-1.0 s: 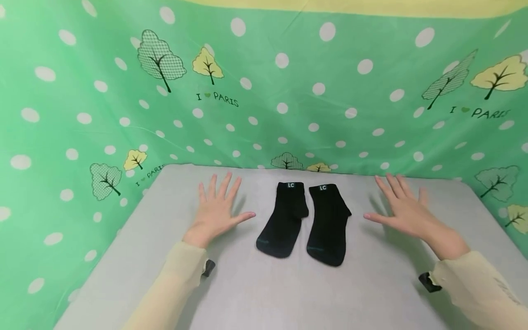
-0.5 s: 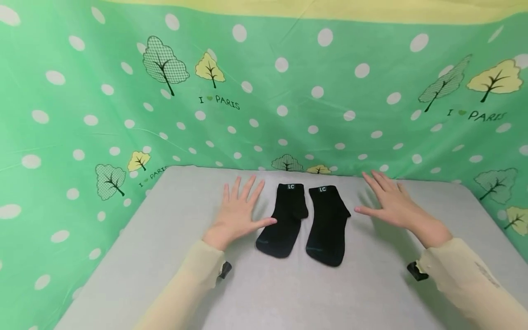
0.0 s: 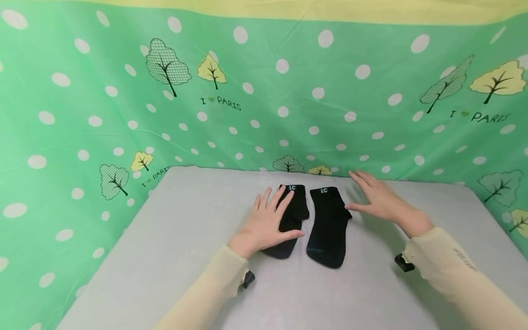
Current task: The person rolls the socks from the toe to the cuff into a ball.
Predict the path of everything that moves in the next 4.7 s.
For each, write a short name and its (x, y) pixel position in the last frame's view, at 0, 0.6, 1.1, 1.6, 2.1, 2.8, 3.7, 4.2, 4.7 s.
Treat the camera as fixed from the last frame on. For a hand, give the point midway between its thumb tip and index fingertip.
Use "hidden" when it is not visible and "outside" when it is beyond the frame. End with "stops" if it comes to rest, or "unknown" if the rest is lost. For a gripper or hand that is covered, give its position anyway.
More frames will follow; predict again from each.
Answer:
black ankle sock: (328, 227) (328, 227) (328, 227) (331, 230) (331, 229) (316, 223) (286, 223) (289, 221) (291, 219)
left hand: (296, 213) (318, 227) (324, 236) (315, 242) (315, 245) (290, 242) (255, 241) (264, 241) (268, 240)
right hand: (347, 189) (335, 189) (332, 191) (335, 195) (334, 193) (329, 185) (298, 190) stops

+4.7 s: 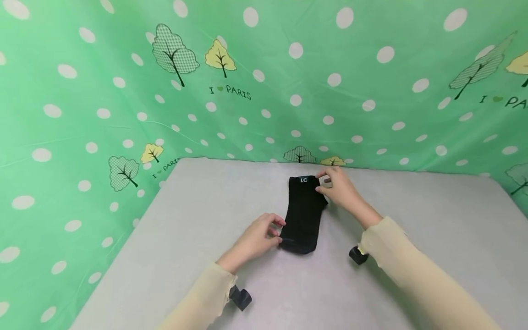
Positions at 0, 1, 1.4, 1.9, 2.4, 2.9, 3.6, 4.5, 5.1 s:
black ankle sock: hidden hidden hidden (298, 240) (300, 233) (303, 236) (301, 238) (301, 232) (301, 227)
left hand: (280, 235) (285, 246) (286, 246) (287, 240) (288, 233) (290, 233) (288, 237) (288, 232) (287, 226)
right hand: (314, 183) (307, 252) (307, 250) (304, 248) (309, 237) (312, 236) (311, 240) (313, 235) (314, 229)

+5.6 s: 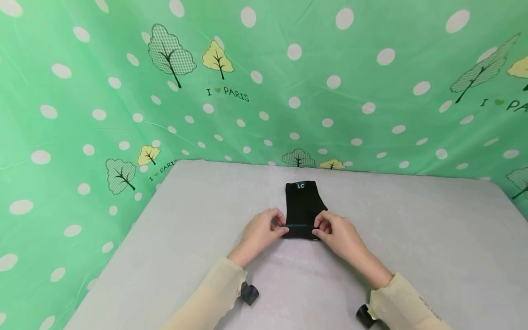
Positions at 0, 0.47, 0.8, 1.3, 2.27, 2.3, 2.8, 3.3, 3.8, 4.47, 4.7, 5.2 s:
black ankle sock: (300, 232) (300, 232) (300, 227) (301, 224) (305, 228) (305, 227) (305, 224) stops
left hand: (283, 230) (284, 234) (285, 232) (286, 224) (291, 226) (291, 226) (290, 221) stops
right hand: (313, 231) (313, 233) (312, 234) (311, 230) (316, 229) (316, 229) (317, 220) (313, 225) (313, 219) stops

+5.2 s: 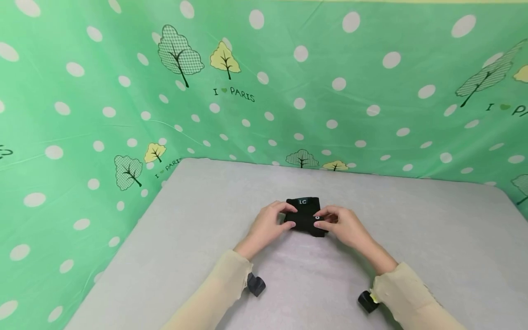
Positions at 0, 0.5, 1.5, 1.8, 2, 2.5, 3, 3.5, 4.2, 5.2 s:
black ankle sock: (304, 214) (304, 214) (304, 216) (304, 215) (303, 213) (304, 213) (305, 211) (308, 211) (310, 207) (316, 209)
black ankle sock: (304, 223) (304, 221) (304, 220) (304, 218) (303, 216) (304, 214) (305, 212) (308, 211) (310, 207) (313, 203)
left hand: (293, 219) (295, 218) (291, 215) (291, 213) (292, 212) (291, 209) (292, 207) (300, 209) (303, 205) (311, 204)
right hand: (313, 221) (313, 221) (313, 218) (312, 214) (309, 217) (310, 213) (309, 217) (312, 212) (313, 209) (326, 210)

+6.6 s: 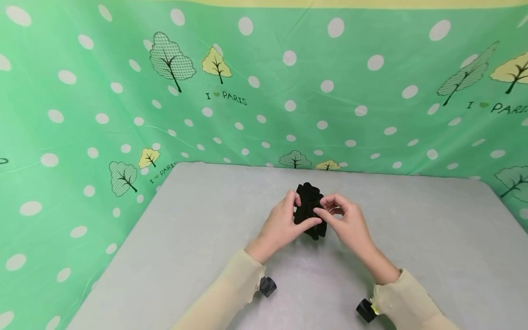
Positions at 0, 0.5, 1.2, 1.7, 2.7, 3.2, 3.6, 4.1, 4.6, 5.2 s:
black ankle sock: (309, 209) (309, 209) (312, 219) (312, 220) (297, 202) (298, 202) (303, 203) (307, 210) (296, 198) (309, 205)
black ankle sock: (309, 209) (308, 208) (311, 219) (312, 220) (296, 202) (297, 202) (301, 202) (304, 210) (295, 197) (309, 205)
left hand: (307, 213) (303, 203) (308, 218) (309, 218) (295, 201) (294, 204) (293, 201) (299, 211) (292, 197) (303, 198)
right hand: (316, 209) (316, 208) (317, 198) (313, 202) (309, 205) (310, 204) (323, 206) (320, 199) (311, 201) (314, 203)

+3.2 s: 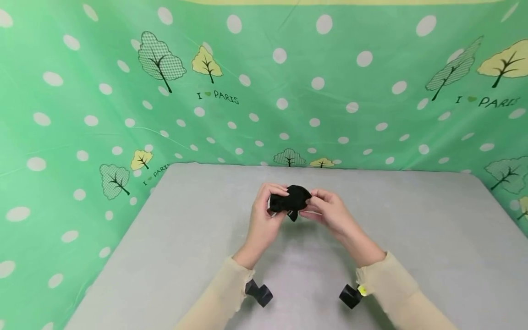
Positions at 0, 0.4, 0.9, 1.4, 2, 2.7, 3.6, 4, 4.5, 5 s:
black ankle sock: (291, 200) (296, 200) (299, 208) (289, 196) (302, 203) (302, 203) (308, 203) (299, 199) (298, 196) (296, 196)
black ankle sock: (290, 200) (293, 200) (297, 208) (287, 195) (302, 203) (302, 203) (308, 203) (299, 199) (298, 196) (296, 196)
left hand: (287, 202) (286, 199) (292, 209) (285, 195) (296, 195) (300, 197) (304, 198) (297, 195) (294, 191) (292, 190)
right hand: (303, 201) (316, 203) (313, 196) (304, 199) (307, 201) (310, 200) (319, 196) (312, 206) (311, 212) (306, 216)

